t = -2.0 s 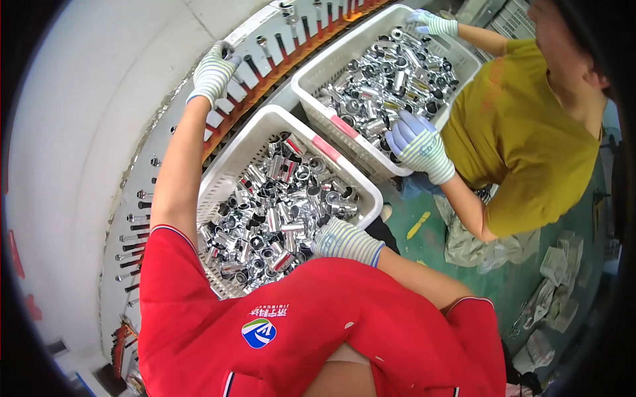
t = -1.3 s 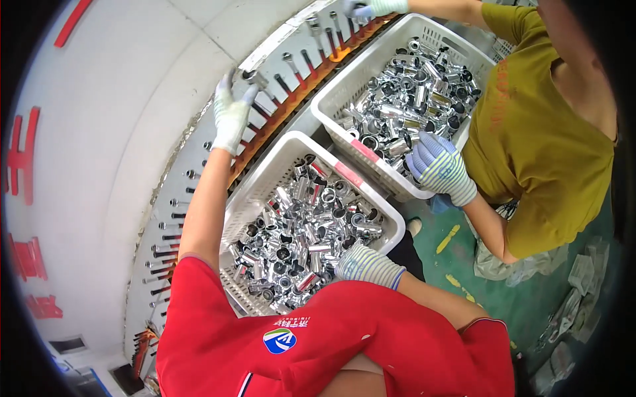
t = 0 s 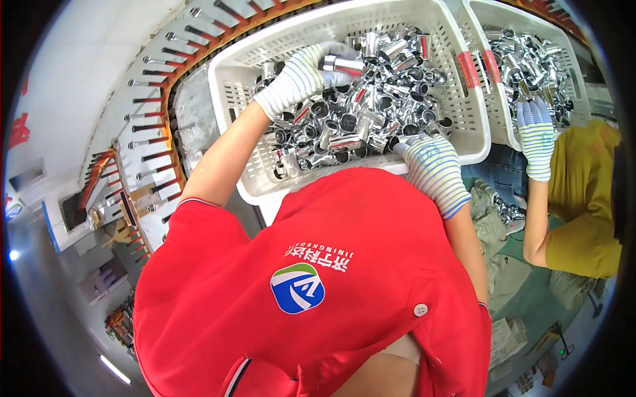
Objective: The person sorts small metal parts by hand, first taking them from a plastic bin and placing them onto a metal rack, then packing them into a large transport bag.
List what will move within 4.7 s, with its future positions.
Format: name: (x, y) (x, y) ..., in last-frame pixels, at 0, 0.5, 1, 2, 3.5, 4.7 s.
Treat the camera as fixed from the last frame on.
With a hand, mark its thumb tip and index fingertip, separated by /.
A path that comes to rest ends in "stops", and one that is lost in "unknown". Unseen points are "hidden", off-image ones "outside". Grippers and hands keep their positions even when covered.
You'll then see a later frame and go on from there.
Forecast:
chrome metal tube fitting: (343, 66) outside outside outside hidden hidden
left hand: (349, 79)/(350, 60) outside outside outside outside (376, 1)/(375, 0)
right hand: (399, 166)/(406, 154) (394, 161)/(399, 160) (379, 154)/(384, 154) (372, 156)/(378, 157) (372, 116)/(377, 116) (384, 149)/(389, 144)

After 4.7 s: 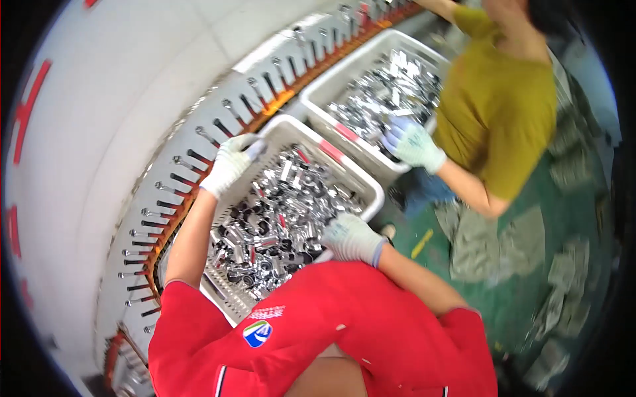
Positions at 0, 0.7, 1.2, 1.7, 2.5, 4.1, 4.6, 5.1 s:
chrome metal tube fitting: hidden (299, 28) (317, 29) (317, 29) hidden hidden hidden hidden
left hand: (260, 149)/(261, 146) (320, 38)/(319, 29) (255, 42)/(258, 40) (265, 165)/(270, 161) (295, 113)/(299, 107) unknown
right hand: (332, 253)/(335, 246) (320, 252)/(325, 252) (303, 227)/(306, 224) (343, 258)/(346, 254) (336, 262)/(340, 258) (355, 255)/(354, 247) (339, 252)/(324, 242) (498, 278)/(474, 216)

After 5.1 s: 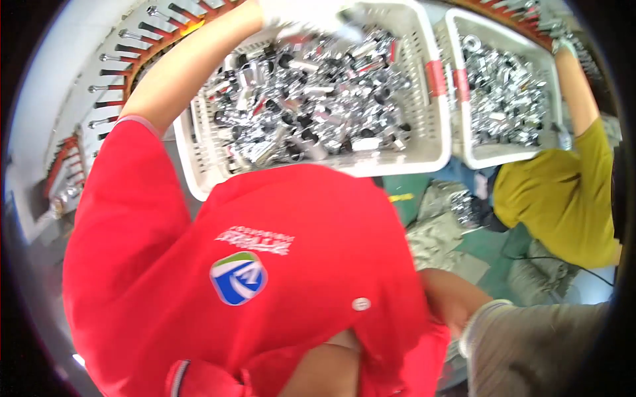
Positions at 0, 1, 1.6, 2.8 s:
chrome metal tube fitting: (348, 18) outside hidden hidden
left hand: (365, 45)/(350, 51) outside (377, 80)/(374, 71) (263, 138)/(241, 116)
right hand: (510, 341)/(536, 273) (425, 145)/(435, 127) (373, 145)/(375, 130) outside

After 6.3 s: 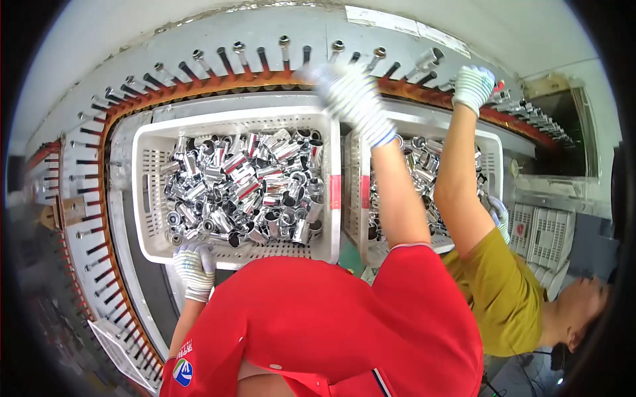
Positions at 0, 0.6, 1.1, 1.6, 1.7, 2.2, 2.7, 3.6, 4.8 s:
chrome metal tube fitting: hidden (301, 58) (387, 72) hidden hidden hidden hidden hidden hidden
left hand: (211, 253)/(209, 250) (219, 259)/(219, 257) (216, 256)/(218, 256) (300, 247)/(316, 236) (306, 238)/(325, 228) (240, 179)/(242, 165) (225, 125)/(234, 107) (258, 155)/(268, 146) (287, 141)/(285, 134)
right hand: (309, 84)/(311, 71) (341, 47)/(337, 47) (375, 31)/(370, 27) (327, 152)/(322, 148) (333, 195)/(329, 189) (261, 238)/(266, 233) (260, 236)/(264, 234) (243, 228)/(252, 227) (242, 224)/(253, 227)

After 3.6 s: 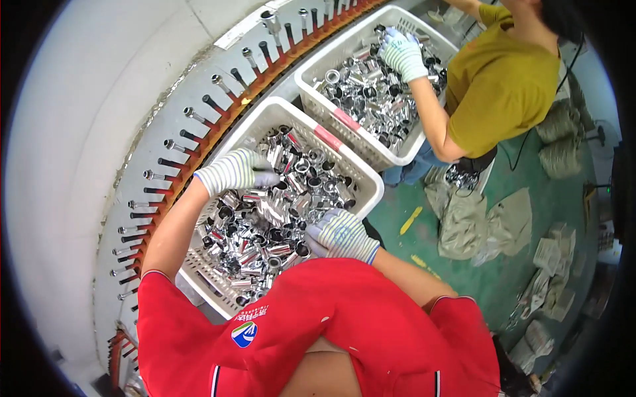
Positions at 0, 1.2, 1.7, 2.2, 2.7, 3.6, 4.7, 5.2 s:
chrome metal tube fitting: hidden (276, 138) (263, 22) (293, 3) outside hidden hidden hidden
chrome metal tube fitting: hidden hidden hidden hidden hidden hidden (295, 215) (270, 32)
left hand: (270, 182)/(272, 172) (279, 153)/(274, 152) (262, 27)/(247, 8) (304, 14)/(298, 6) (271, 113)/(267, 121) outside (184, 200)/(184, 199) (194, 208)/(194, 213)
right hand: (312, 242)/(318, 235) (308, 240)/(318, 234) (313, 249)/(316, 241) (308, 253)/(309, 245) (304, 247)/(314, 240) (304, 268)/(297, 252) (309, 218)/(302, 211) (268, 4)/outside

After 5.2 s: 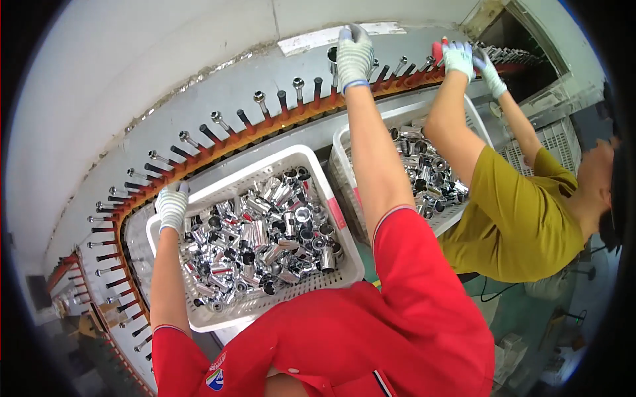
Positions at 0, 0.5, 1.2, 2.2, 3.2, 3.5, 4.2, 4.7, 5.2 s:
large beige woven sack: (428, 299) (428, 299) (428, 299) (428, 299) (428, 299) (428, 299) (428, 299) (428, 299) (393, 319)
left hand: (185, 184)/(183, 187) (188, 172)/(185, 174) (190, 162)/(188, 162) (224, 162)/(220, 166) (302, 134)/(289, 107) (354, 322)/(347, 317) (391, 314)/(393, 311) (381, 295)/(393, 289) (403, 307)/(404, 302)
right hand: (347, 30)/(352, 25) (247, 226)/(248, 223) (379, 233)/(371, 225) (422, 44)/(430, 37) (379, 330)/(377, 322) (373, 352)/(372, 347) (401, 312)/(394, 306) (402, 314)/(401, 312) (413, 315)/(419, 310)

